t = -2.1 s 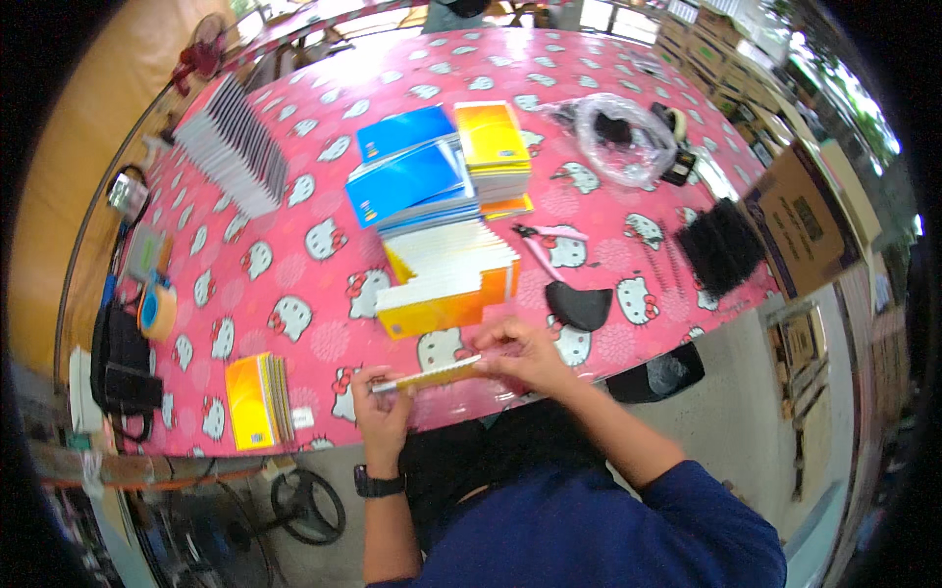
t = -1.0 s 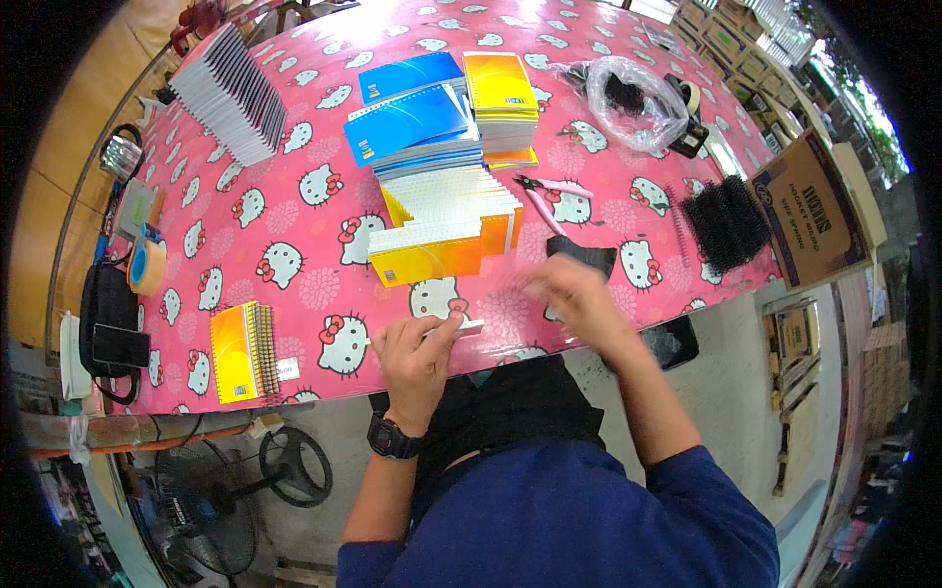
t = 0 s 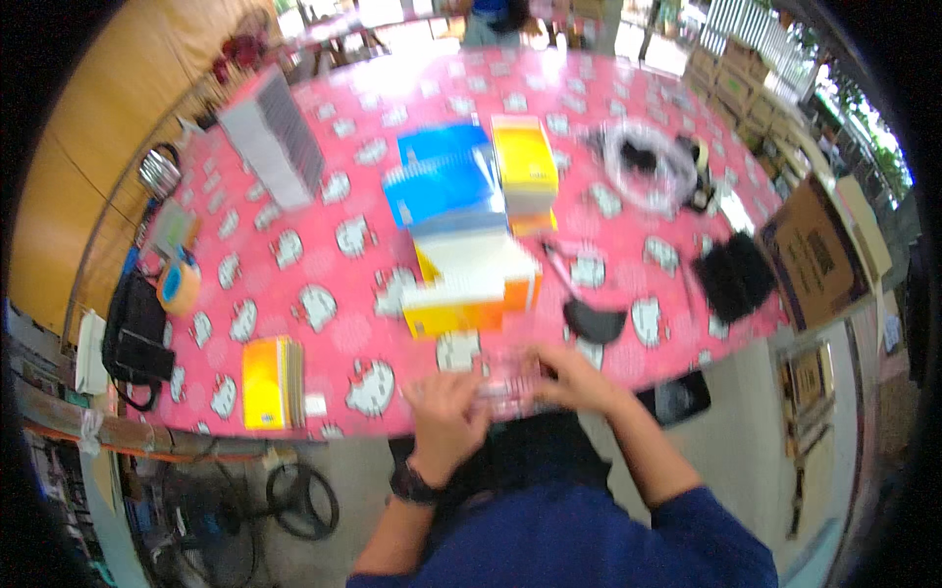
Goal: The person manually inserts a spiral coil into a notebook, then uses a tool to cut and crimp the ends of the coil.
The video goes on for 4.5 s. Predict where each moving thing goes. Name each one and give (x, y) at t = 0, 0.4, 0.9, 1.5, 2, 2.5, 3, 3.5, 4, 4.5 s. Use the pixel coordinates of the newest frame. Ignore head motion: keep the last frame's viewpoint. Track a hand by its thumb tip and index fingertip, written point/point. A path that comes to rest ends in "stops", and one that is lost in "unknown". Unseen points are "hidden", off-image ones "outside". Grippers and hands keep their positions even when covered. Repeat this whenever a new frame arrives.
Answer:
black rubber pad: (595, 322) (595, 322) (579, 326) (521, 397) (500, 382) (495, 372) (501, 365) (505, 395) (471, 370) (473, 371)
yellow pocket notebook: (459, 394) (453, 394) (449, 388) (460, 394) (444, 392) (457, 388) (475, 388) (473, 393) (488, 396) (494, 397)
black spiral coil: (511, 388) (528, 387) (533, 409) (512, 409) (493, 409) (500, 414) (513, 408) (497, 410) (483, 411) (477, 409)
left hand: (491, 397)/(486, 382) (507, 398)/(502, 383) (508, 404)/(507, 389) (477, 407)/(473, 397) (477, 403)/(468, 397) (468, 396)/(434, 363) (471, 394)/(440, 363) (477, 404)/(450, 381) stops
right hand: (529, 385)/(520, 363) (560, 355)/(561, 325) (564, 346)/(594, 309) (546, 385)/(515, 388) (534, 390)/(502, 388) (512, 382)/(495, 375) (546, 353)/(498, 363) (528, 394)/(506, 382) (508, 383)/(487, 378) (486, 372)/(471, 366)

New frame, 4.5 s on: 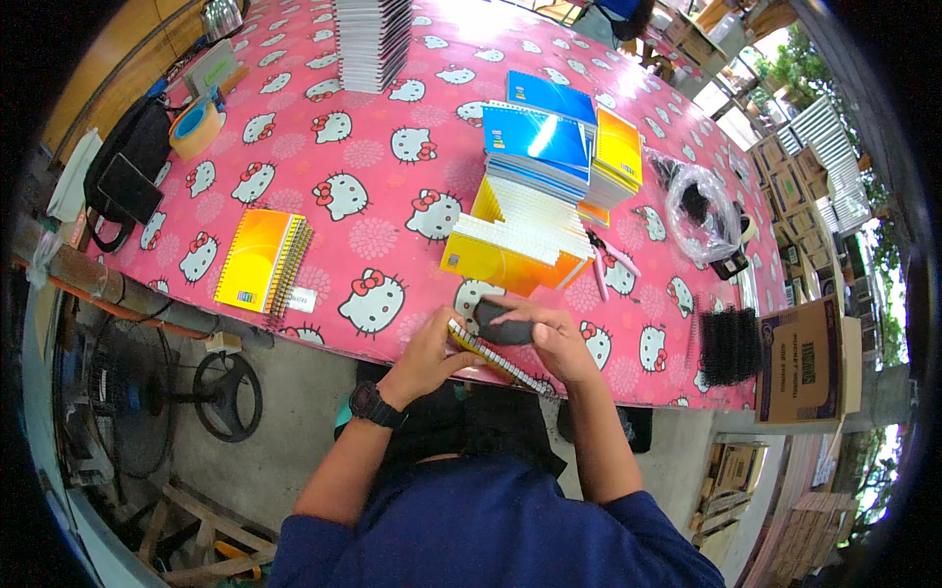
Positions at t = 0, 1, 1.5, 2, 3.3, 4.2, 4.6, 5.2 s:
black rubber pad: (503, 323) (623, 335) stops
yellow pocket notebook: (495, 359) (506, 362) (484, 362) (434, 380) (257, 247) stops
yellow pocket notebook: hidden hidden hidden hidden (492, 264) (480, 250) (467, 311) (465, 329)
black spiral coil: (503, 363) (534, 354) hidden hidden (268, 260) stops
left hand: (475, 357)/(462, 326) (500, 351)/(496, 334) (484, 358)/(481, 342) (429, 359)/(419, 347) (264, 234)/(229, 214) outside (453, 320)/(442, 286) (482, 337)/(504, 327)
right hand: (512, 330)/(492, 319) (507, 357)/(520, 333) (493, 359)/(499, 341) (449, 364)/(451, 347) (566, 340)/(567, 333) (518, 253)/(525, 238) (501, 328)/(506, 317) (663, 297)/(669, 295)

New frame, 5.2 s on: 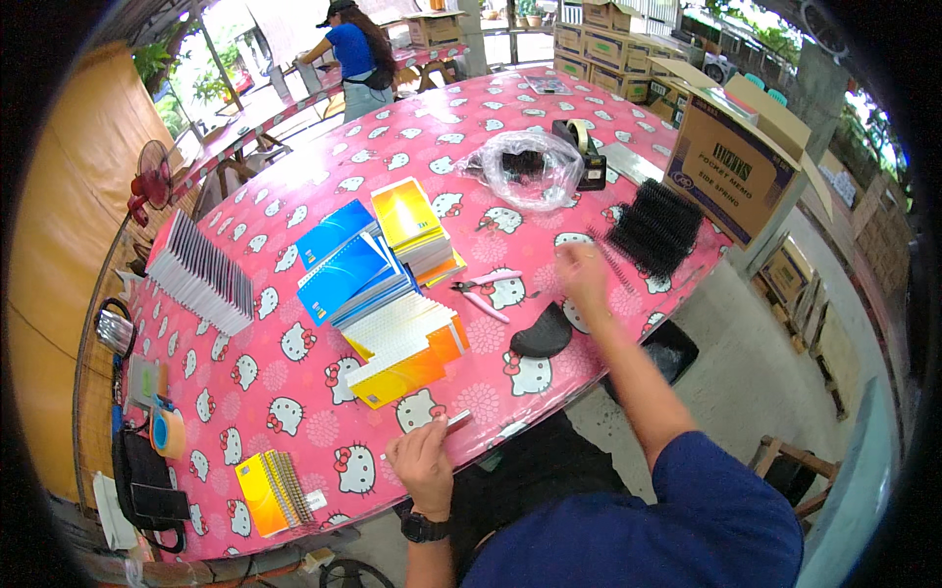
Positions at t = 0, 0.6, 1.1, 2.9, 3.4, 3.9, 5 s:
black rubber pad: (543, 335) (543, 335) (543, 335) (462, 423) (468, 435) (423, 427) (521, 363)
yellow pocket notebook: (436, 434) (446, 430) (441, 434) (432, 443) (453, 442) stops
black spiral coil: (609, 259) (555, 302) (494, 400) (481, 448) (481, 449) (449, 453) (456, 427)
left hand: (438, 436)/(443, 419) (451, 431)/(448, 419) (455, 431)/(450, 418) (468, 449)/(427, 408) (455, 448)/(417, 440) (455, 455)/(424, 445) (453, 437)/(438, 432)
right hand: (558, 268)/(562, 261) (568, 313)/(547, 289) (501, 408)/(485, 400) (496, 427)/(477, 423) (490, 428)/(466, 428) (450, 444)/(441, 433) (452, 438)/(442, 414)

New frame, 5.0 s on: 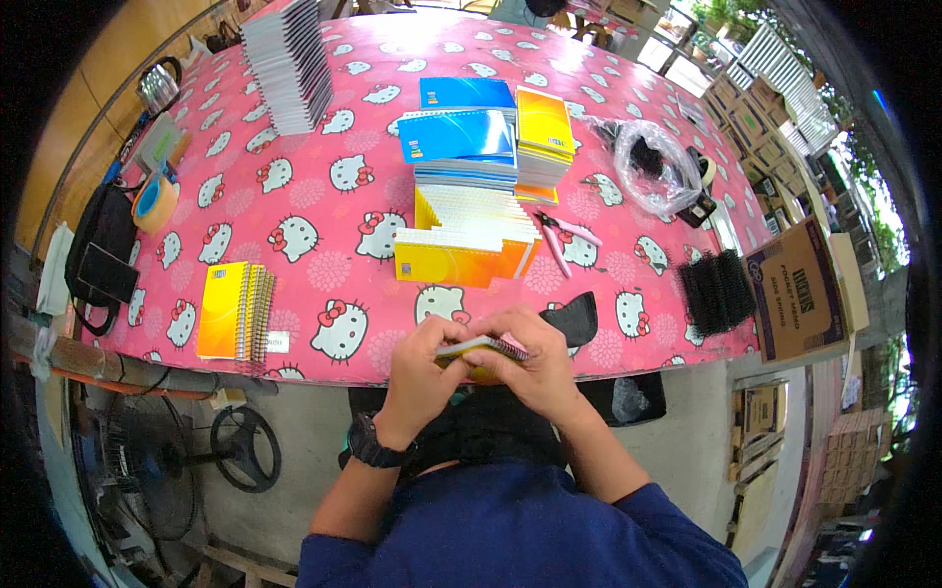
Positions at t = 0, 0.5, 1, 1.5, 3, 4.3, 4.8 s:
yellow pocket notebook: (478, 359) (468, 374) (445, 375) (216, 315) (228, 298) stops
yellow pocket notebook: hidden hidden hidden (450, 264) (413, 357) (436, 352) (435, 353)
black spiral coil: (508, 347) (369, 332) (258, 316) (189, 304) (207, 298) stops
left hand: (477, 353)/(466, 339) (468, 366)/(457, 354) (430, 349)/(419, 345) (189, 343)/(168, 340) (449, 359)/(457, 334) (462, 357)/(462, 342) (462, 358)/(462, 348)
right hand: (482, 354)/(488, 324) (471, 370)/(477, 348) (451, 361)/(444, 333) (559, 327)/(576, 297) (469, 333)/(466, 323) (513, 355)/(505, 340) (511, 353)/(505, 346)

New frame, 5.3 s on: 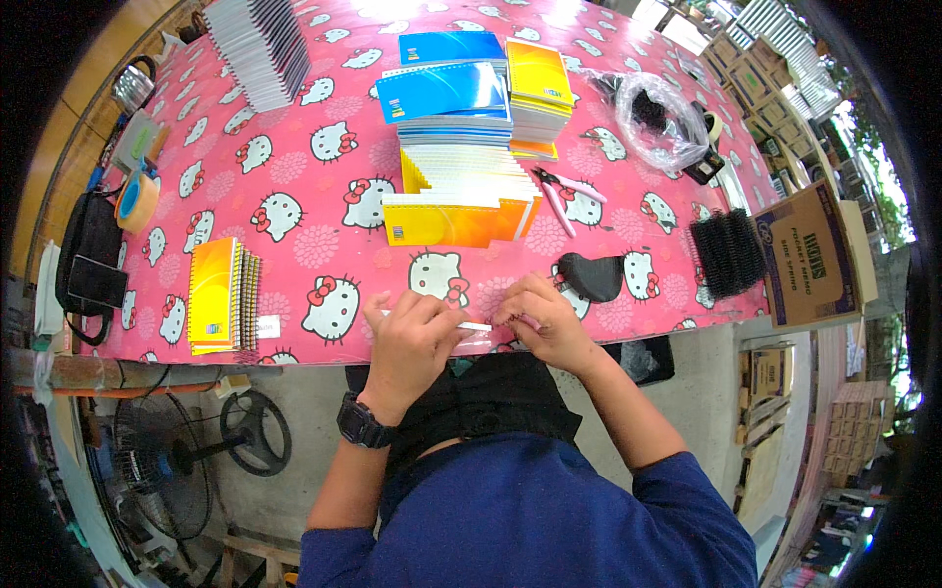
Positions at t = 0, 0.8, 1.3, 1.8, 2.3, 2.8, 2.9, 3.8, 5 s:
black rubber pad: (592, 276) (592, 278) (511, 331) (505, 306) (497, 308) (478, 303) (459, 289) (574, 285) (592, 271)
yellow pocket notebook: (437, 322) (428, 325) (440, 324) (448, 323) (455, 324) (458, 323) (458, 323) (475, 319) (194, 318)
black spiral coil: (515, 322) (516, 345) (507, 346) (499, 346) (520, 356) (478, 337) (470, 330) (496, 305) (183, 297)
left hand: (461, 330)/(460, 322) (504, 348)/(499, 325) (464, 343)/(448, 329) (465, 338)/(446, 295) (445, 332)/(420, 307) (446, 330)/(420, 306) (447, 330)/(420, 309) (454, 313)/(443, 299) (133, 268)/(147, 274)
right hand: (513, 323)/(504, 319) (596, 274)/(620, 254) (558, 352)/(506, 335) (511, 322)/(496, 316) (508, 310)/(487, 309) (507, 301)/(467, 302) (475, 299)/(456, 298) (569, 290)/(577, 262) (524, 293)/(523, 258)

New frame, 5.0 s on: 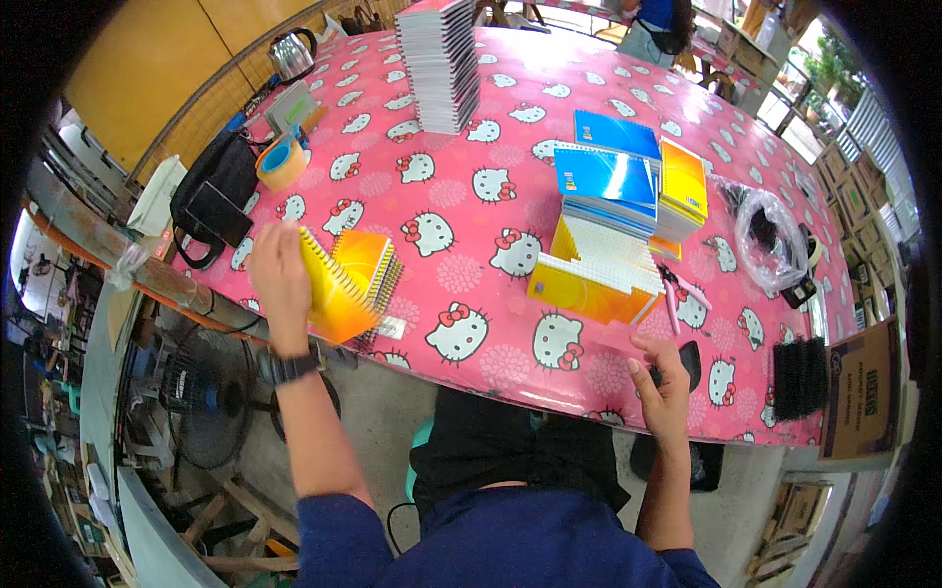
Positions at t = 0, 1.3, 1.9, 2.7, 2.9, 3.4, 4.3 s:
black rubber pad: (686, 366) (686, 366) (686, 366) (686, 366) (686, 366) (686, 366) (654, 373)
yellow pocket notebook: (336, 291) (352, 272) stops
yellow pocket notebook: (571, 290) (572, 308) (548, 358) (550, 363) (548, 363) (540, 369) (548, 370)
black spiral coil: (336, 269) (377, 281) stops
black spiral coil: hidden (768, 365) (643, 368) (613, 392) (613, 392) (611, 398) (603, 412)
left hand: (291, 222)/(298, 233) (572, 314)/(582, 302) (566, 371)/(581, 363) (570, 378)/(585, 369) (574, 389)/(583, 370) (588, 399)/(586, 383) (570, 394)/(566, 381)
right hand: (629, 372)/(636, 341) (761, 373)/(769, 369) (648, 372)/(646, 355) (610, 401)/(610, 386) (608, 399)/(611, 383) (644, 367)/(643, 360) (640, 390)/(664, 362)

